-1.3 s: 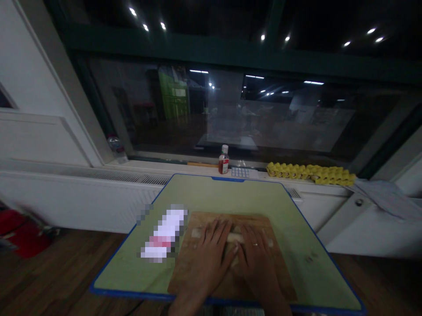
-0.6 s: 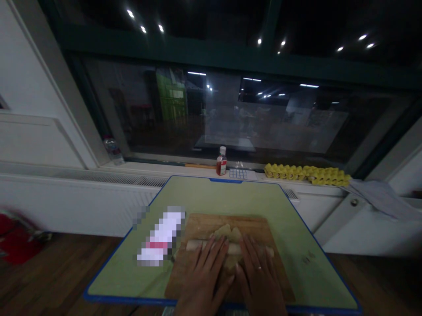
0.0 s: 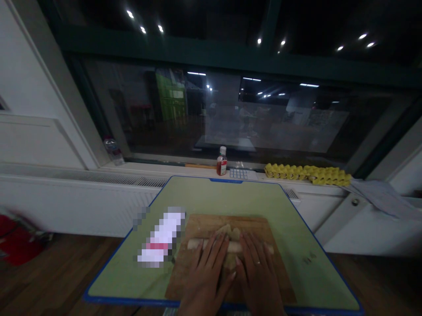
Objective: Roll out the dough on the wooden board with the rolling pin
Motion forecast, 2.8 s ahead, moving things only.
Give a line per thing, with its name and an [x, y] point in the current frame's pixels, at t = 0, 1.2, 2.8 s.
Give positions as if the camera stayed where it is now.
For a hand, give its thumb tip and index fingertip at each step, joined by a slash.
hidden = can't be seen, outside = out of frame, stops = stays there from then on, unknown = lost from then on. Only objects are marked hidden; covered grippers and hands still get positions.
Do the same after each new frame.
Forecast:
left hand: [230, 269]/[229, 240] [218, 274]/[222, 247] [210, 256]/[209, 230]
right hand: [239, 259]/[239, 238] [240, 274]/[237, 249] [248, 257]/[248, 234]

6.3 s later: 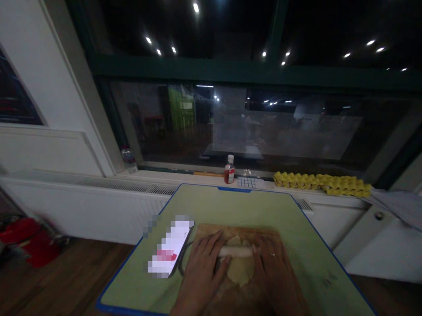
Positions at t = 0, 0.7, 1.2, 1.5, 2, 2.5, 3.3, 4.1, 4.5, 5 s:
wooden rolling pin: [237, 252] [239, 255] [240, 264] [240, 264] [240, 257] stops
left hand: [225, 258]/[229, 239] [225, 257]/[226, 239] [225, 277]/[226, 250] [225, 279]/[225, 248] [226, 264]/[224, 238] [227, 271]/[224, 241] [235, 259]/[232, 237] [229, 258]/[232, 247] [230, 259]/[235, 247] [231, 260]/[236, 249]

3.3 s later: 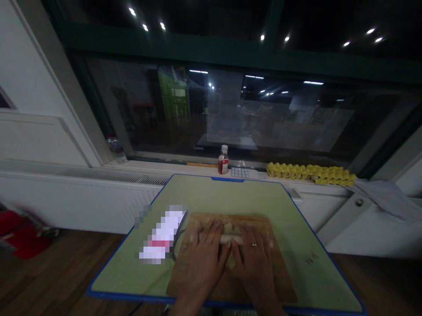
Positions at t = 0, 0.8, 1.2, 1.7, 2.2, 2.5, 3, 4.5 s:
wooden rolling pin: [231, 240] [232, 241] [231, 242] [231, 242] [232, 247] [231, 242] [231, 240] [231, 249]
left hand: [226, 244]/[224, 224] [221, 244]/[224, 233] [221, 244]/[226, 234] [222, 246]/[227, 235] [217, 263]/[220, 238] [220, 257]/[220, 230] [223, 252]/[221, 226] [221, 273]/[221, 241]
right hand: [236, 244]/[239, 229] [232, 245]/[237, 231] [232, 246]/[234, 231] [246, 248]/[242, 231] [250, 259]/[248, 238] [249, 251]/[248, 233] [248, 246]/[246, 230] [247, 257]/[247, 236]

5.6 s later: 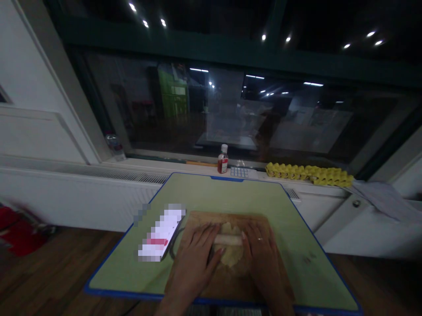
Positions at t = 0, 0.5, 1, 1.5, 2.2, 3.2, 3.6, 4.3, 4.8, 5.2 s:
wooden rolling pin: [229, 240] [230, 246] [230, 251] [229, 241] [229, 241] [230, 251] [229, 247] [231, 244] [233, 256] [230, 261]
left hand: [220, 251]/[221, 227] [219, 263]/[220, 235] [219, 277]/[220, 246] [220, 252]/[221, 227] [220, 254]/[221, 228] [216, 274]/[215, 243] [215, 265]/[216, 237] [211, 231]/[211, 219] [206, 257]/[209, 233] [204, 259]/[208, 234]
right hand: [247, 240]/[242, 227] [246, 250]/[245, 232] [247, 261]/[246, 239] [247, 241]/[240, 227] [247, 243]/[241, 228] [247, 262]/[247, 238] [249, 258]/[245, 237] [267, 238]/[255, 225] [268, 258]/[261, 240] [262, 249]/[255, 237]

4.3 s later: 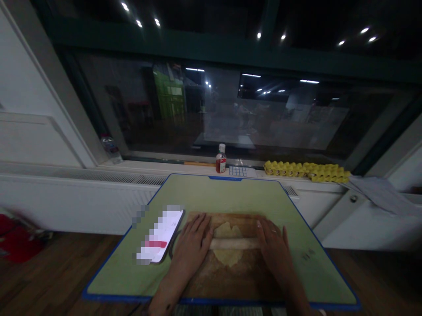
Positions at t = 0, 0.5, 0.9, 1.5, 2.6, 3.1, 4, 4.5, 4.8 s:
wooden rolling pin: [231, 244] [233, 256] [231, 261] [229, 257] [232, 264] [231, 253] [231, 241] [228, 230] [230, 239]
left hand: [211, 232]/[211, 219] [206, 258]/[209, 234] [204, 260]/[207, 235] [204, 242]/[208, 225] [208, 248]/[215, 228] [208, 233]/[213, 220] [213, 220]/[213, 211] [218, 208]/[217, 202] [219, 221]/[221, 215]
right hand: [266, 237]/[255, 224] [268, 257]/[261, 238] [262, 247]/[255, 236] [264, 244]/[253, 231] [261, 243]/[254, 229] [259, 231]/[253, 217] [243, 218]/[238, 206] [241, 202]/[237, 195] [241, 218]/[237, 207]

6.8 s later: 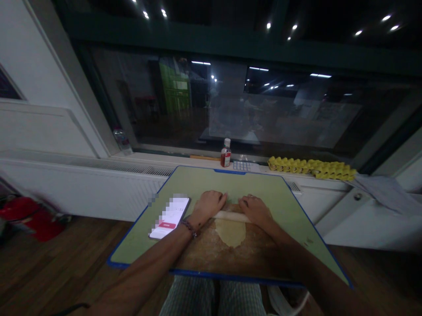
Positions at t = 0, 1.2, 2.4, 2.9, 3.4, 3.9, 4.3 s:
wooden rolling pin: [231, 216] [232, 211] [232, 217] [232, 214] [232, 216] [231, 217] [232, 224]
left hand: [227, 194]/[220, 202] [226, 188]/[222, 193] [227, 201]/[225, 196] [227, 198]/[224, 194] [225, 198]/[223, 192] [224, 197]/[223, 192] [226, 203]/[226, 195]
right hand: [241, 203]/[240, 204] [239, 192]/[239, 195] [239, 201]/[241, 196] [241, 196]/[242, 193] [240, 199]/[243, 192] [239, 203]/[241, 194] [239, 213]/[236, 205]

